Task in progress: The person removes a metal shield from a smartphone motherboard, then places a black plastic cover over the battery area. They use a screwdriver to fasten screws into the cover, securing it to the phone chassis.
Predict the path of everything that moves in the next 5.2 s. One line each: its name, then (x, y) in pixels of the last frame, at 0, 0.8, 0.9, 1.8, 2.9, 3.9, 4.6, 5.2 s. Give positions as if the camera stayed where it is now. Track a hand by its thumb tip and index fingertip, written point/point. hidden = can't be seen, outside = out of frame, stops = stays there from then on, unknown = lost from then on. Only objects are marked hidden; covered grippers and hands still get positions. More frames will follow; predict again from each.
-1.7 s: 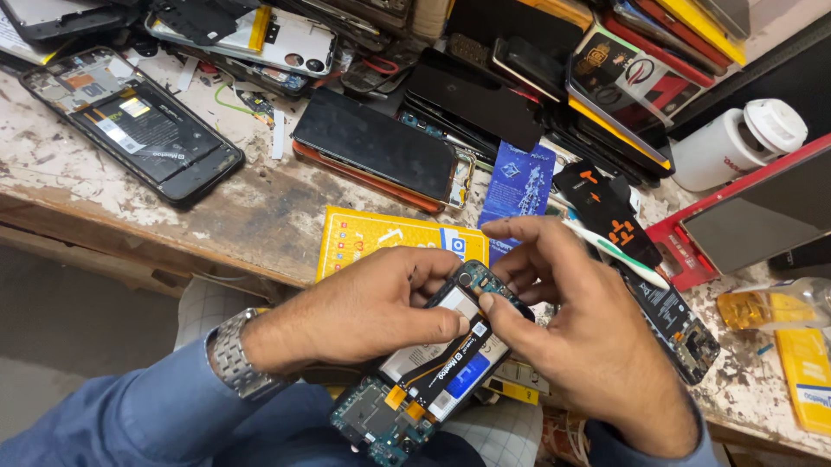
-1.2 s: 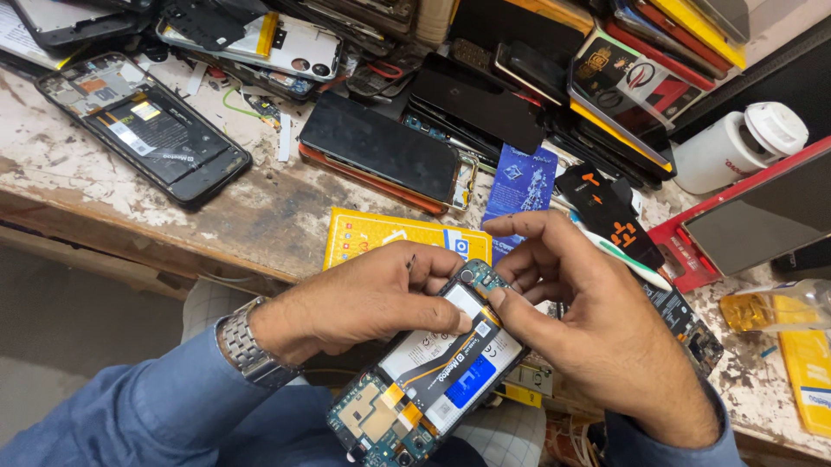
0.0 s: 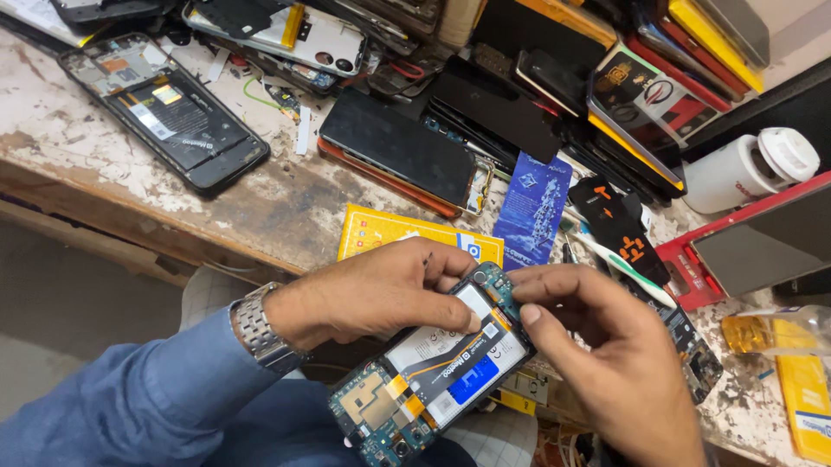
left hand: (474, 322)/(499, 309) (484, 331)/(471, 322) (481, 333)/(487, 325) (477, 328)/(478, 319) (481, 304)/(491, 320) (456, 316)/(483, 321) (476, 331)/(445, 335) (462, 354)/(476, 308)
right hand: (530, 317)/(523, 295) (514, 338)/(499, 299) (515, 338)/(498, 302) (512, 345)/(498, 310) (500, 312)/(506, 262) (484, 314)/(500, 264) (481, 320)/(495, 262) (470, 325)/(498, 243)

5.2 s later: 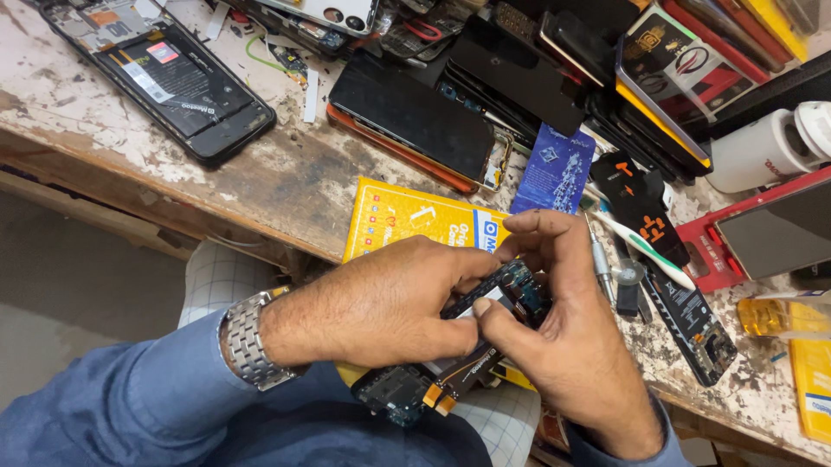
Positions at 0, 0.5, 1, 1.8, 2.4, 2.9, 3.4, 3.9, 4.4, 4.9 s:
opened smartphone with exposed battery and green boards: (451, 346) (431, 350) (427, 351) (407, 358) (444, 246) (445, 269) stops
left hand: (476, 335)/(491, 288) (456, 330)/(489, 293) (456, 327)/(496, 295) (437, 336)/(477, 272) (401, 240)/(407, 194) (397, 240)/(399, 197) (410, 286)/(409, 246) (417, 295)/(416, 255) stops
right hand: (484, 305)/(515, 221) (499, 297)/(510, 216) (503, 300)/(515, 217) (484, 331)/(484, 291) (500, 241)/(512, 218) (499, 285)/(518, 258) (454, 275)/(449, 239) (469, 286)/(449, 243) (477, 293)/(453, 248) (471, 289)/(446, 248)

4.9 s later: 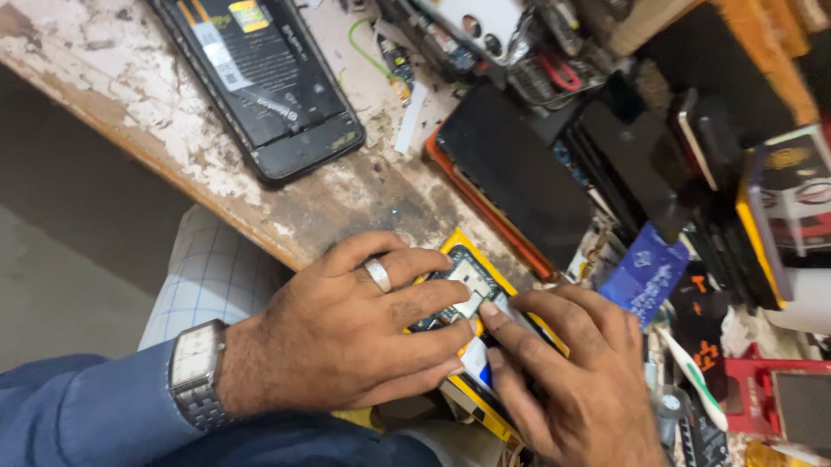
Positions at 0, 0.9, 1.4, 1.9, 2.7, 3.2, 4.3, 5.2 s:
opened smartphone with exposed battery and green boards: (488, 337) (489, 340) (493, 340) (493, 338) (494, 339) (491, 336) (490, 335) (435, 295)
left hand: (450, 370)/(462, 329) (454, 373)/(465, 331) (455, 368)/(470, 315) (459, 370)/(468, 314) (457, 366)/(465, 306) (436, 368)/(469, 309) (429, 361)/(461, 302) (359, 292)/(373, 197)
right hand: (501, 362)/(491, 315) (492, 356)/(490, 317) (507, 363)/(514, 320) (498, 369)/(486, 324) (485, 367)/(490, 321) (479, 371)/(492, 330) (470, 375)/(498, 328) (448, 326)/(468, 251)

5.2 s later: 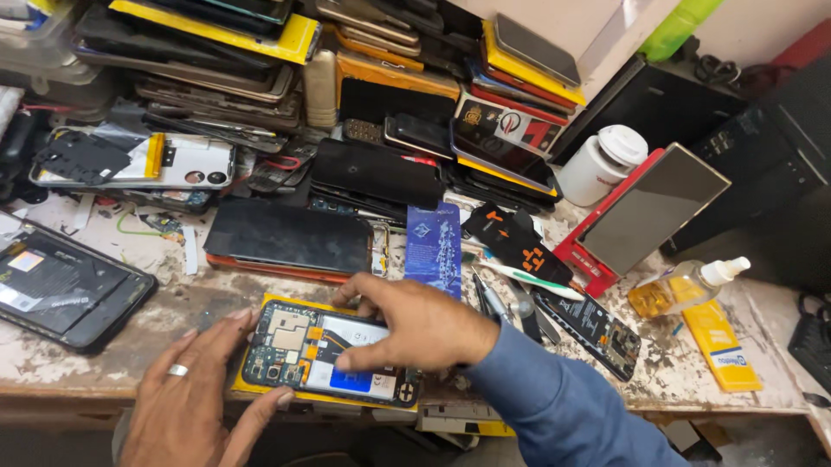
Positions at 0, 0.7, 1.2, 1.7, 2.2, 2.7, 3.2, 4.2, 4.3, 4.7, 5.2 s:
opened smartphone with exposed battery and green boards: (334, 354) (383, 292) (324, 319) (315, 312) (318, 317) (306, 326) (306, 325) (333, 330) (329, 331) (327, 330) (351, 318)
black card with orange print: (517, 245) (517, 245) (517, 245) (504, 236) (514, 204) (507, 314) (494, 346) stops
black plastic motherboard cover: hidden hidden hidden hidden hidden (518, 234) (518, 234) (525, 231) (527, 228) (524, 231) (540, 230)
left hand: (279, 395)/(236, 315) (319, 342)/(283, 272) (312, 321)/(323, 291) (297, 310)/(312, 286) (302, 313)/(317, 288) (288, 321)/(303, 289) (289, 320)/(303, 292) (317, 326)/(332, 291) (317, 327)/(333, 298) (316, 326)/(332, 298) (336, 318)/(348, 281)
right hand: (351, 370)/(346, 306) (411, 300)/(406, 268) (509, 283)/(514, 264) (494, 254)/(515, 220) (508, 229)/(522, 202) (511, 364)/(499, 311) (533, 267)/(540, 241) (547, 260)/(555, 252) (550, 258)/(556, 250) (555, 258)/(556, 251) (571, 263)/(574, 262)

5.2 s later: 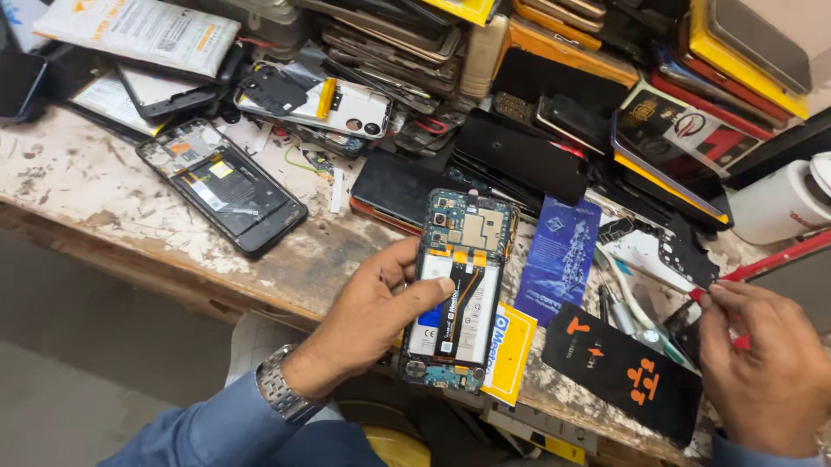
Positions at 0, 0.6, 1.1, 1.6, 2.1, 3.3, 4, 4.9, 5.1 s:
opened smartphone with exposed battery and green boards: (456, 291) (411, 250) (392, 252) (417, 272) (441, 327) (456, 357) (446, 354) (437, 358) (431, 357)
black plastic motherboard cover: (688, 256) (490, 313) (477, 315) (490, 287) (635, 244) (481, 299) (473, 298) (459, 299) (454, 298)
left hand: (443, 287)/(460, 255) (388, 249)/(410, 214) (373, 250)/(394, 212) (404, 267)/(423, 238) (428, 312)/(436, 261) (445, 358)/(466, 294) (423, 302)/(451, 298) (444, 311)/(454, 285) (440, 309)/(450, 287)
right hand: (713, 303)/(718, 303) (509, 366)/(514, 344) (492, 371)/(496, 331) (527, 323)/(529, 291) (682, 265)/(681, 231) (523, 289)/(527, 261) (535, 289)/(520, 273) (499, 326)/(505, 321) (494, 327)/(500, 321)

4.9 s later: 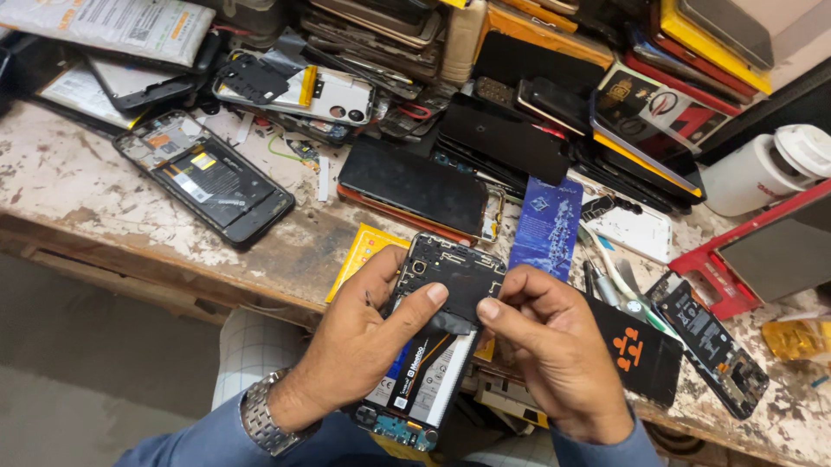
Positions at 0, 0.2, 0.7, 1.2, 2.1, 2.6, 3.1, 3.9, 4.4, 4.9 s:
opened smartphone with exposed battery and green boards: (431, 341) (425, 340) (426, 347) (440, 368) (419, 361) (434, 330) (438, 316) stops
black plastic motherboard cover: (451, 280) (446, 280) (454, 293) (467, 327) (453, 311) (455, 268) (450, 252) (452, 255) (452, 256) (439, 254)
left hand: (436, 294)/(445, 268) (432, 292)/(441, 271) (444, 304)/(449, 288) (477, 343)/(459, 314) (414, 299)/(415, 311) (411, 265)/(434, 272) (428, 276)/(454, 241) (433, 287)/(456, 250) (431, 295)/(458, 249) (432, 293)/(444, 237)
right hand: (490, 307)/(496, 301) (485, 308)/(491, 302) (498, 278)/(489, 273) (482, 287)/(477, 283) (466, 285)/(453, 261) (493, 291)/(493, 247) (485, 281)/(500, 233) (474, 288)/(474, 267) (474, 290)/(475, 272) (467, 336)/(458, 305)

